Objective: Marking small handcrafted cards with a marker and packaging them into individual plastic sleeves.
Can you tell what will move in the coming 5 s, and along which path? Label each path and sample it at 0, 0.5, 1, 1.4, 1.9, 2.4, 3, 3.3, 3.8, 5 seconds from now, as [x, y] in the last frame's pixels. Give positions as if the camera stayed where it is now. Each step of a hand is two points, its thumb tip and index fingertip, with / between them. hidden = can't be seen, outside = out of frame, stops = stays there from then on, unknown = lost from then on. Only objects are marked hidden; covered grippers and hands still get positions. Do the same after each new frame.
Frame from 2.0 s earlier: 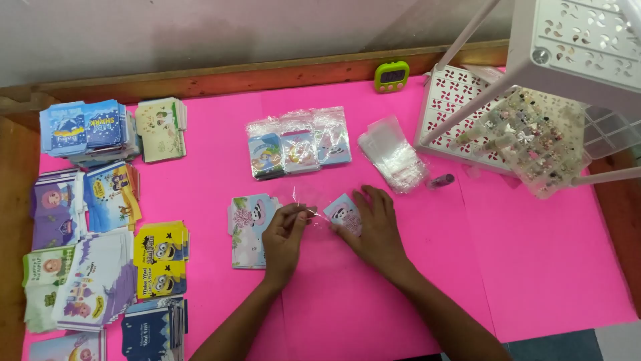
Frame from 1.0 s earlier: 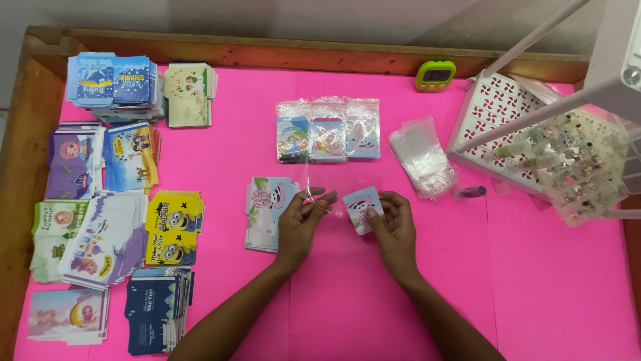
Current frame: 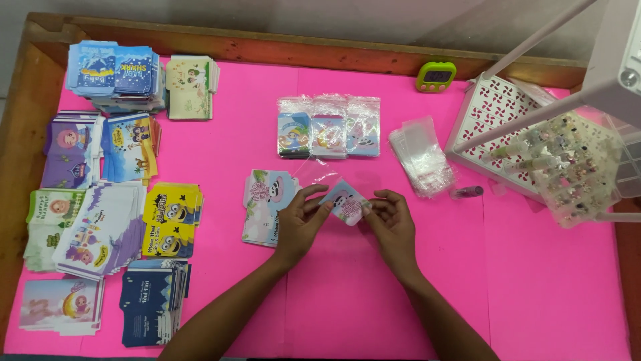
folded blue panda card: [346, 204] [348, 197] [347, 195] [348, 194] [345, 194] [353, 195] stops
clear plastic sleeve: [322, 180] [341, 188] [343, 189] [345, 190] [345, 193] [355, 195] stops
left hand: [332, 203]/[327, 186] [337, 207]/[333, 200] [335, 207]/[333, 208] [340, 210]/[337, 211] [339, 208]/[335, 212] [329, 200]/[329, 195] [334, 205]/[331, 200] [335, 207]/[331, 200] [335, 207]/[332, 206] [334, 209]/[337, 200]
right hand: [365, 209]/[377, 192] [367, 209]/[387, 192] [368, 210]/[389, 192] [369, 209]/[391, 190] [367, 210]/[393, 189] [375, 204]/[402, 180] [370, 208]/[398, 185] [369, 208]/[395, 185] [371, 207]/[399, 185] [379, 207]/[398, 187]

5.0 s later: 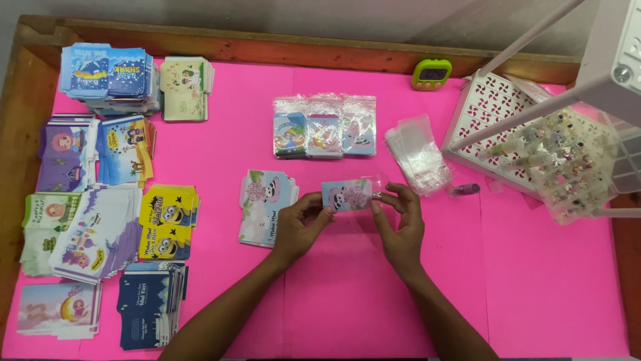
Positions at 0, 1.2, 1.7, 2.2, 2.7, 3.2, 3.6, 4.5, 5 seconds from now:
folded blue panda card: [347, 196] [347, 201] [366, 143] [353, 139] stops
clear plastic sleeve: [352, 194] [345, 193] [366, 136] [354, 129] stops
unfolded panda card with white back: [263, 207] [263, 207] [263, 207] [263, 207] [263, 207] [263, 207] [266, 209] [265, 206] [335, 222]
left hand: [330, 209]/[333, 199] [337, 215]/[341, 210] [352, 237]/[357, 225] [346, 238]/[353, 228] [348, 240]/[353, 231] [319, 216]/[321, 207] [249, 188]/[235, 179] [244, 181]/[240, 181] [327, 244]/[326, 250]
right hand: [376, 206]/[394, 186] [354, 217]/[359, 209] [373, 160]/[385, 149] [359, 152]/[370, 138] [348, 156]/[347, 147] [339, 215]/[339, 196] [340, 224]/[339, 207] [342, 224]/[342, 205] [441, 216]/[464, 214]

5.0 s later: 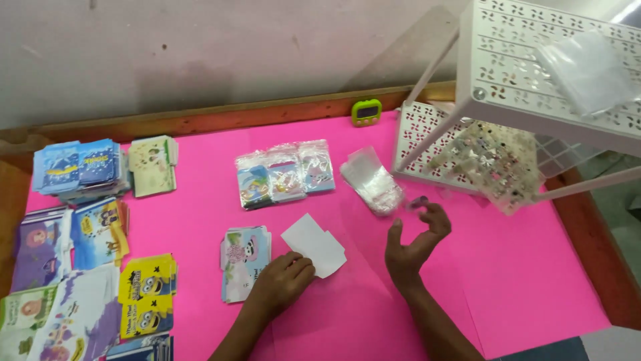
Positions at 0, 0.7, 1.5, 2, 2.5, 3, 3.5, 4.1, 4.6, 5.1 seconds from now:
unfolded panda card with white back: [314, 246] [310, 231] stops
small purple marker stick: [418, 203] [371, 202] [345, 249] [340, 255] [335, 232] [329, 225] [337, 265] [335, 272] [331, 227] [339, 238]
left hand: [308, 267]/[308, 273] [319, 263]/[315, 254] [314, 256]/[314, 248] [315, 257]/[314, 247] [315, 257]/[314, 248] [315, 256]/[314, 248] [314, 255]/[309, 250] [314, 257]/[314, 249] [315, 258]/[313, 247] [316, 257]/[303, 238]
right hand: [403, 221]/[419, 214] [367, 211]/[375, 201] [337, 255]/[344, 244] [332, 262]/[338, 250] [327, 237]/[333, 227] [319, 229]/[326, 220] [332, 268]/[334, 261] [328, 276]/[332, 268] [322, 232]/[328, 222] [329, 243]/[336, 232]

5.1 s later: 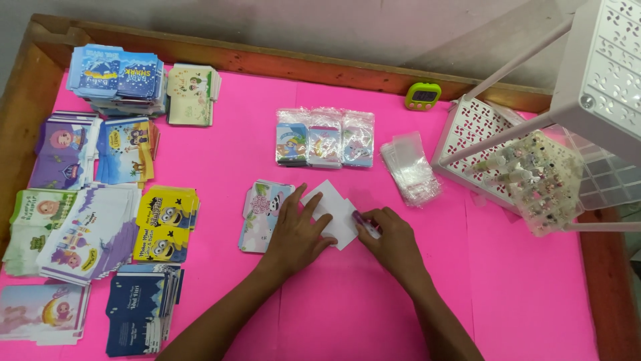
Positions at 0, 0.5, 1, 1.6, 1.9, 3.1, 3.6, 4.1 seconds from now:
small purple marker stick: [366, 225] [370, 240] [367, 226] [356, 210] [367, 232] [356, 214] [359, 217] [363, 251]
left hand: [338, 239]/[328, 217] [334, 240]/[328, 212] [337, 239]/[332, 212] [338, 240]/[336, 218] [337, 240]/[335, 221] [335, 240]/[339, 226] stops
right hand: [354, 227]/[361, 218] [364, 245]/[367, 234] [356, 228]/[363, 220] [345, 211]/[352, 204] [356, 234]/[363, 226] [347, 216]/[353, 209] [350, 220]/[355, 212] [357, 255]/[359, 243]

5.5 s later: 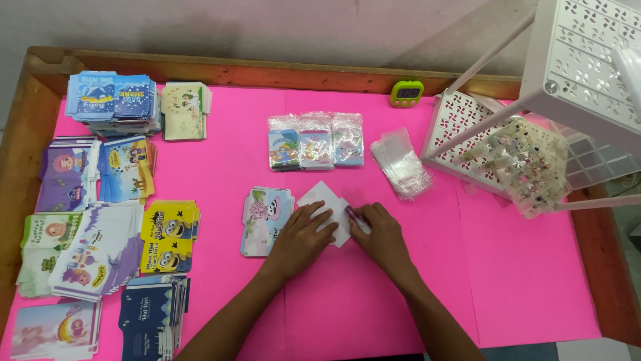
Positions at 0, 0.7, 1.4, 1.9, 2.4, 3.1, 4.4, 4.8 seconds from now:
small purple marker stick: [358, 220] [354, 250] [354, 211] [357, 245] [353, 255] [358, 220] [355, 213] [352, 213]
right hand: [349, 223]/[355, 215] [346, 255]/[350, 246] [344, 215]/[351, 207] [349, 246]/[355, 244] [346, 257]/[348, 250] [349, 223]/[356, 214] [346, 216]/[352, 208] [343, 215]/[348, 209]

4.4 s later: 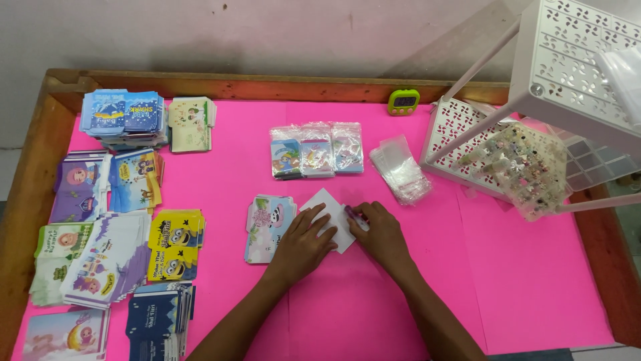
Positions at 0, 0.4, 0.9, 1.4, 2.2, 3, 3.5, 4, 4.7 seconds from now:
small purple marker stick: [357, 218] [354, 218] [359, 255] [382, 240] [442, 206] stops
left hand: [337, 244]/[336, 229] [336, 244]/[335, 229] [336, 244]/[334, 230] [335, 243]/[337, 229] [344, 261]/[342, 234] [338, 244]/[337, 235] [339, 243]/[332, 240] [337, 247]/[337, 243] [337, 246]/[344, 244]
right hand: [348, 221]/[354, 214] [345, 220]/[350, 214] [351, 258]/[354, 249] [380, 247]/[383, 225] [428, 211]/[446, 202] [358, 244]/[359, 238] [357, 237]/[360, 235] [357, 235]/[360, 233] [364, 229]/[366, 222]

